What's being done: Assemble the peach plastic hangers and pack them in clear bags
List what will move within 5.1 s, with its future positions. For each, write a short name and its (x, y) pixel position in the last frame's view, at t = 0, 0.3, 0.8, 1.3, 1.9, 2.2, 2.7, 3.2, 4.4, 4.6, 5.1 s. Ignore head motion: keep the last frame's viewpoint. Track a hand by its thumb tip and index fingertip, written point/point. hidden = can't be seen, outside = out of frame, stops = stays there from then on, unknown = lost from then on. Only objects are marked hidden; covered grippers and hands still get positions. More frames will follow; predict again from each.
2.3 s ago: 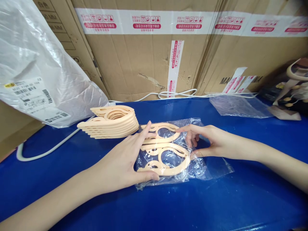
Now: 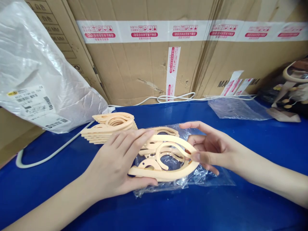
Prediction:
peach folding hanger: (166, 157) (167, 157) (173, 161) (220, 117) (194, 136) (179, 139) (169, 137) (161, 136) stops
left hand: (157, 181)/(155, 134) (156, 175)/(151, 135) (169, 188)/(156, 139) (156, 168)/(161, 153) (154, 175)/(164, 161) (154, 171)/(163, 163) (136, 148)/(130, 154) (136, 150)/(136, 152) stops
right hand: (190, 159)/(179, 128) (189, 154)/(178, 128) (182, 190)/(174, 136) (224, 125)/(212, 99) (200, 149)/(186, 122) (187, 154)/(179, 124) (183, 144)/(177, 120) (181, 139)/(172, 119) stops

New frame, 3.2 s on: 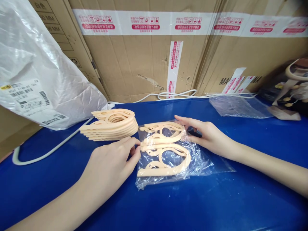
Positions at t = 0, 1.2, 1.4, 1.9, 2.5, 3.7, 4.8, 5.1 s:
peach folding hanger: (110, 119) (110, 119) (110, 119) (110, 119) (110, 119) (113, 119) (163, 166) (167, 153)
left hand: (137, 147)/(137, 149) (139, 148)/(138, 149) (140, 147)/(138, 150) (139, 146)/(137, 150) (139, 145)/(138, 147) (128, 126)/(114, 106) (169, 184)/(166, 138) (164, 169)/(163, 128)
right hand: (183, 136)/(174, 116) (183, 135)/(175, 116) (183, 135)/(174, 118) (183, 136)/(175, 117) (183, 137)/(175, 121) (191, 133)/(185, 129) (189, 172)/(178, 137) (192, 150)/(184, 130)

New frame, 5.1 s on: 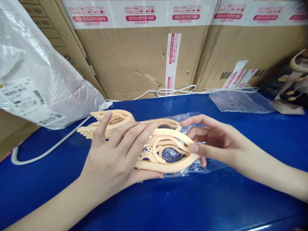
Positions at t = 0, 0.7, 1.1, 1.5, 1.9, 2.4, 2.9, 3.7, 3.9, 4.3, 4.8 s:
peach folding hanger: (164, 151) (172, 152) (198, 134) (228, 124) (207, 137) (222, 157) (218, 154) (192, 149) (189, 148) (181, 154) (166, 157)
clear plastic bag: (179, 146) (179, 146) (179, 146) (179, 146) (176, 147) (176, 147) (176, 147) (176, 148) (176, 147) (175, 147) (173, 148)
left hand: (160, 167)/(158, 126) (166, 180)/(153, 133) (152, 161)/(154, 125) (134, 163)/(154, 136) (137, 167)/(153, 137) (137, 169)/(153, 139) (138, 168)/(156, 138) (137, 171)/(153, 141) (135, 169)/(152, 140) stops
right hand: (188, 147)/(181, 126) (183, 183)/(173, 128) (205, 155)/(189, 109) (237, 132)/(214, 104) (218, 148)/(193, 118) (218, 153)/(198, 129) (223, 166)/(200, 128) (202, 164)/(184, 134) (209, 157)/(189, 132) (201, 161)/(185, 133) (190, 165)/(175, 137)

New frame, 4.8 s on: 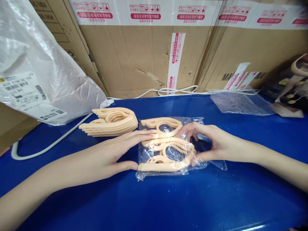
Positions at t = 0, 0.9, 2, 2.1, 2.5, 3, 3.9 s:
peach folding hanger: (110, 117) (110, 117) (110, 117) (110, 117) (110, 117) (110, 117) (162, 166)
left hand: (138, 165)/(153, 136) (138, 170)/(155, 137) (146, 176)/(160, 144) (147, 174)/(160, 145) (118, 114)/(119, 99) (121, 126)/(116, 108) (179, 211)/(161, 137)
right hand: (192, 164)/(177, 136) (191, 160)/(174, 131) (204, 150)/(180, 118) (204, 148)/(181, 117) (197, 124)/(190, 109) (201, 120)/(193, 110) (183, 175)/(191, 182)

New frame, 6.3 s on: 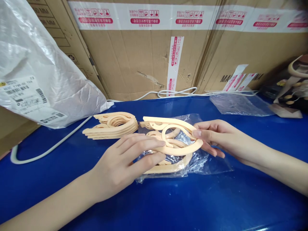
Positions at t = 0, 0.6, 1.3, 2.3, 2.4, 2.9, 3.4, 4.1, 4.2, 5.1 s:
peach folding hanger: (173, 136) (173, 147) (173, 147) (173, 153) (175, 159) (202, 127) (227, 117) (199, 134) (190, 135) (179, 136)
left hand: (149, 156)/(163, 157) (150, 156)/(161, 138) (154, 163)/(161, 137) (159, 174)/(157, 139) (163, 183)/(161, 146) (158, 163)/(156, 122) (155, 162)/(159, 134) stops
right hand: (190, 138)/(201, 146) (193, 148)/(203, 154) (194, 154)/(204, 154) (187, 171)/(181, 135) (186, 187)/(178, 130) (203, 144)/(195, 110) (225, 124)/(215, 106) (205, 148)/(191, 125) (198, 150)/(184, 125) (201, 142)/(185, 116)

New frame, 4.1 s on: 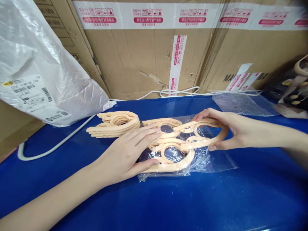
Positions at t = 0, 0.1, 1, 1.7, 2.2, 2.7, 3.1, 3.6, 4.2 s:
peach folding hanger: (202, 133) (193, 135) (181, 135) (175, 137) (166, 137) (165, 139) (172, 139) stops
clear plastic bag: (182, 146) (182, 146) (182, 146) (182, 146) (182, 146) (183, 145) (192, 144) (179, 131) (171, 146)
left hand: (157, 161)/(163, 136) (158, 162)/(163, 136) (158, 162)/(162, 135) (157, 159)/(163, 135) (155, 157)/(164, 143) (180, 175)/(185, 144) (203, 181)/(198, 150) (224, 156)/(217, 155) (171, 174)/(187, 166)
right hand: (208, 147)/(194, 124) (201, 149)/(187, 124) (204, 142)/(188, 115) (201, 140)/(188, 123) (188, 139)/(184, 120) (198, 126)/(193, 111) (204, 114)/(193, 101) (196, 134)/(188, 110) (189, 139)/(175, 129)

